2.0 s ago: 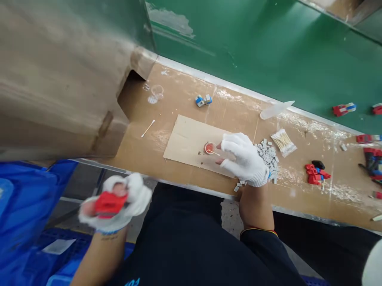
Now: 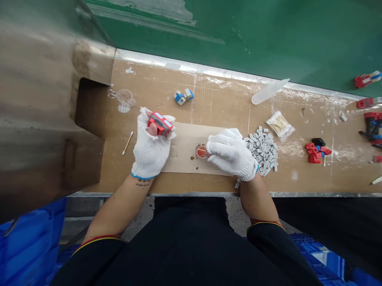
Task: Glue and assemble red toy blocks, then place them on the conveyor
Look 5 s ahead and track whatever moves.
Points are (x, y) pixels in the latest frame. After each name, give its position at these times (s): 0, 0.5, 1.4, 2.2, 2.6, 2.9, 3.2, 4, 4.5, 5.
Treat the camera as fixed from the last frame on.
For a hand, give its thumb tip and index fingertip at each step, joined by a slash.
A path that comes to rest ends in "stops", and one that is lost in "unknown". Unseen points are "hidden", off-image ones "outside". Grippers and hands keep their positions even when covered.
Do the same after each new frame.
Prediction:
red toy block with pale blue windows: (159, 125) (171, 130) (179, 137) (194, 153) (195, 154) (195, 154) (195, 154) (181, 147) (170, 141) (171, 140)
wooden cotton swab: (205, 150) (206, 148) (217, 146) (212, 159) (208, 158) (207, 158) (208, 158) (207, 152) (210, 155) (210, 155)
left hand: (155, 121)/(154, 117) (183, 138)/(169, 121) (185, 143)/(182, 135) (203, 160)/(200, 149) (201, 158)/(200, 149) (200, 159)/(199, 153) (201, 161)/(199, 152) (191, 150)/(185, 141) (185, 147)/(177, 138) (184, 144)/(175, 136)
right hand: (208, 150)/(209, 155) (213, 148)/(214, 152) (223, 146)/(225, 152) (221, 157)/(222, 163) (207, 159)/(218, 163) (202, 160)/(215, 164) (202, 160)/(219, 167) (213, 157)/(217, 163) (239, 144)/(233, 138) (259, 133)/(260, 139)

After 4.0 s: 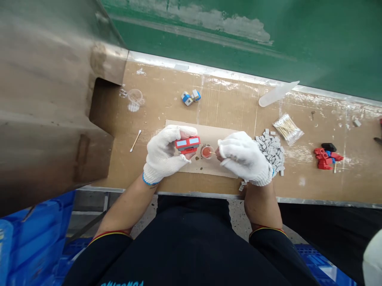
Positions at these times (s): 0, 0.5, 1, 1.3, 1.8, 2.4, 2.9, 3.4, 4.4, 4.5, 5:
red toy block with pale blue windows: (187, 145) (177, 140) (178, 139) (189, 144) (201, 145) (207, 150) (203, 154) (203, 158) (205, 158) (203, 160) (201, 161)
small grey plastic piece: hidden hidden hidden (276, 133) (207, 155) (209, 156) (206, 159) (207, 163) (209, 161) (208, 163) hidden
left hand: (197, 150)/(192, 140) (192, 146)/(184, 136) (191, 143)/(183, 135) (200, 153)/(193, 142) (202, 164)/(205, 142) (208, 161)/(210, 142) (210, 166)/(212, 146) (211, 170)/(210, 158) (212, 172)/(210, 155) (215, 177)/(212, 160) (209, 170)/(208, 155)
right hand: (219, 157)/(223, 163) (245, 146)/(240, 140) (266, 136)/(267, 141) (278, 128)/(272, 130) (207, 158)/(200, 162) (208, 157)/(221, 160) (207, 155)/(214, 161) (208, 157)/(215, 169) (200, 168)/(201, 165) (205, 164)/(202, 164) (206, 162)/(200, 161)

